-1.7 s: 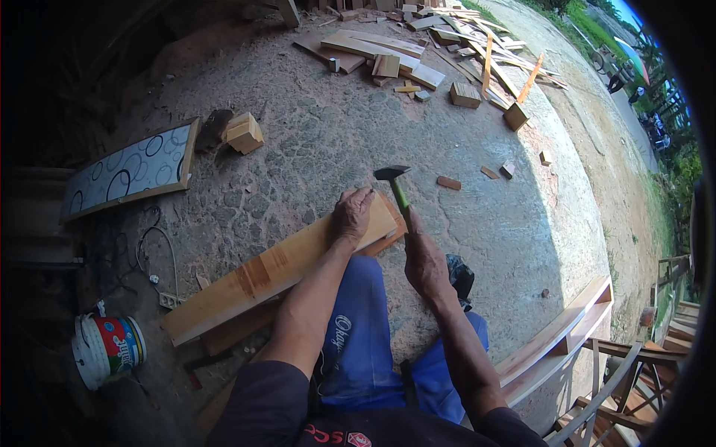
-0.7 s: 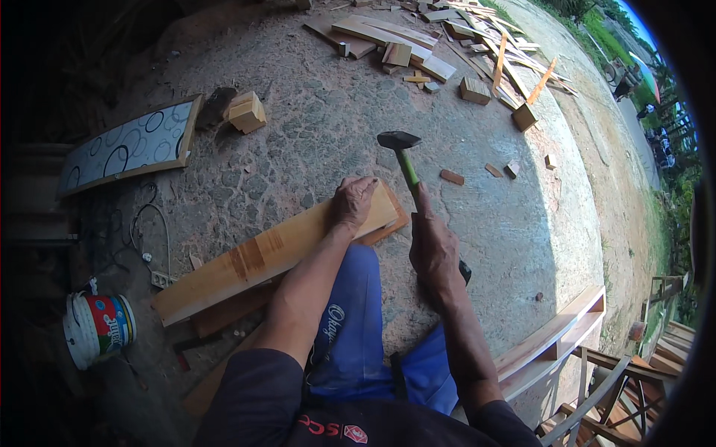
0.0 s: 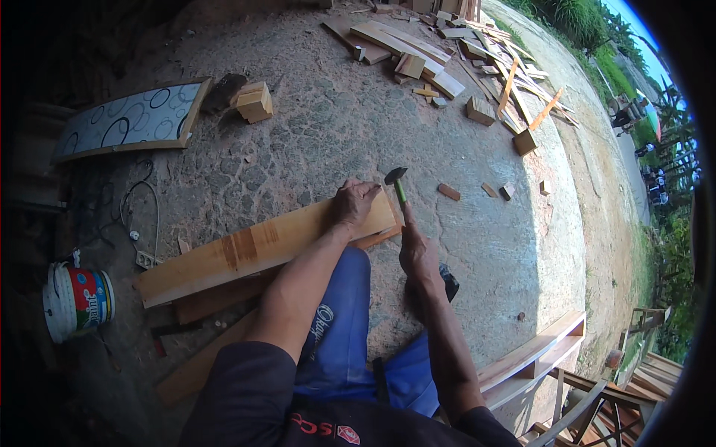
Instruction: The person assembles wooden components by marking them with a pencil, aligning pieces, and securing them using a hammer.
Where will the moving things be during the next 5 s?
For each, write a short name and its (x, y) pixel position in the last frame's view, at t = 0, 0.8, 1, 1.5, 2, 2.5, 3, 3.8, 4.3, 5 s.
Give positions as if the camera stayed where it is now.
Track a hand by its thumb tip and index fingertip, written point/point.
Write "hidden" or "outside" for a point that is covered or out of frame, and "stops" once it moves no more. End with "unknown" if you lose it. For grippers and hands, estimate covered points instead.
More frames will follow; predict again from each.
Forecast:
hammer with green handle: (401, 192) (408, 205) (404, 200) (404, 209) (400, 214) (396, 203) (399, 204) (406, 201) (408, 201) (413, 186)
long light wooden plank: (266, 244) (299, 239) (307, 236) (289, 226) (287, 225) (285, 224) (288, 224) (293, 226) (278, 232) (268, 241)
left hand: (379, 188)/(375, 185) (359, 185)/(361, 185) (361, 187)/(364, 187) (361, 183)/(355, 179) (358, 185)/(355, 180) (359, 186)/(354, 181) (359, 186)/(355, 180) (360, 186)/(355, 181) (343, 191)/(336, 191) (346, 192)/(339, 199)
right hand: (410, 233)/(412, 201) (376, 218)/(381, 214) (377, 219)/(380, 216) (405, 231)/(407, 215) (399, 238)/(401, 221) (398, 227)/(398, 212) (399, 227)/(401, 211) (380, 218)/(380, 218) (384, 218)/(382, 219) (419, 240)/(423, 208)

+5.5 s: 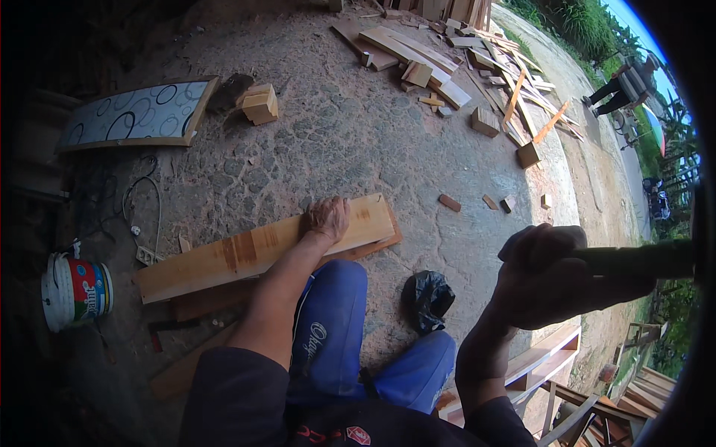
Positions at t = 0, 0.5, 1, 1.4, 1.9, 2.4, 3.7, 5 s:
hammer with green handle: (638, 261) (649, 272) (655, 294) (568, 114) (625, 202) (405, 262) (385, 314) (385, 314)
left hand: (347, 201)/(340, 207) (345, 202)/(339, 207) (347, 202)/(339, 208) (339, 201)/(332, 208) (345, 200)/(339, 206) (357, 204)/(348, 195) (371, 236)/(377, 211) (378, 223)/(374, 220)
right hand: (529, 237)/(541, 216) (541, 240)/(541, 233) (566, 254)/(561, 222) (483, 209)/(518, 174) (453, 237)/(470, 207) (397, 298)/(415, 276) (421, 310)/(423, 306) (381, 230)/(382, 221)

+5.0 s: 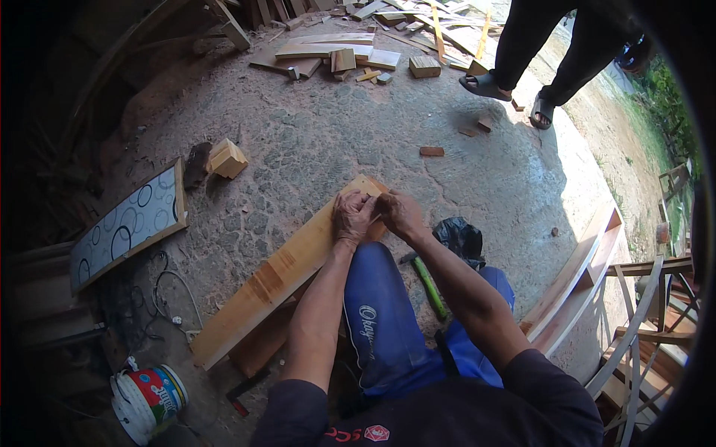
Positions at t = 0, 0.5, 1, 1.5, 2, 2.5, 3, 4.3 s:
hammer with green handle: (426, 279) (421, 268) (425, 231) (402, 203) (399, 189) (429, 205) (412, 217) (415, 202)
left hand: (375, 200)/(371, 200) (375, 200)/(371, 196) (376, 200)/(370, 194) (379, 200)/(373, 194) (377, 200)/(374, 195) (378, 202)/(371, 197) (380, 202)/(368, 189) (371, 219)/(353, 186)
right hand: (381, 205)/(379, 197) (427, 288)/(434, 279) (426, 261)/(430, 246) (425, 243)/(418, 212) (422, 237)/(419, 201) (428, 243)/(438, 213) (425, 249)/(428, 219) (410, 231)/(409, 214)

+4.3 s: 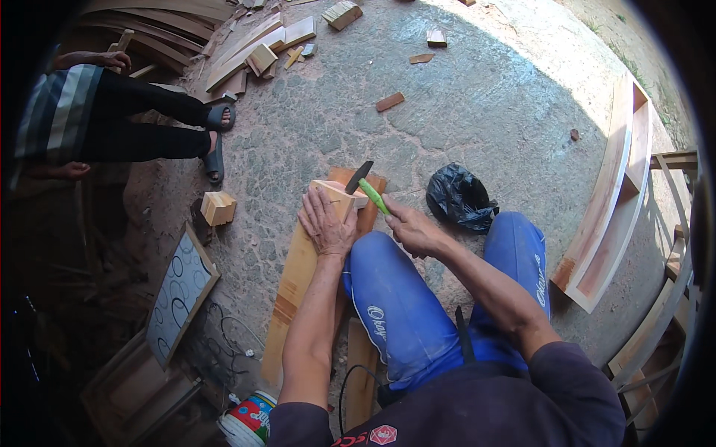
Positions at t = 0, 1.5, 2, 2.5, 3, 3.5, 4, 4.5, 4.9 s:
hammer with green handle: (370, 191) (406, 182) (376, 178) (351, 194) (370, 201) (368, 195) (353, 200) (363, 187) (360, 203)
left hand: (353, 210)/(318, 188) (350, 217)/(308, 203) (350, 212)/(309, 199) (353, 213)/(311, 199) (354, 210)/(311, 196) (355, 218)/(313, 202) (346, 216)/(305, 202) (344, 219)/(303, 207) (347, 214)/(306, 200)
right hand: (388, 215)/(384, 193) (395, 241)/(370, 207) (406, 232)/(387, 210) (413, 221)/(385, 199) (414, 231)/(391, 204) (415, 224)/(388, 199) (396, 228)/(369, 205) (407, 221)/(383, 192) (408, 231)/(386, 207)

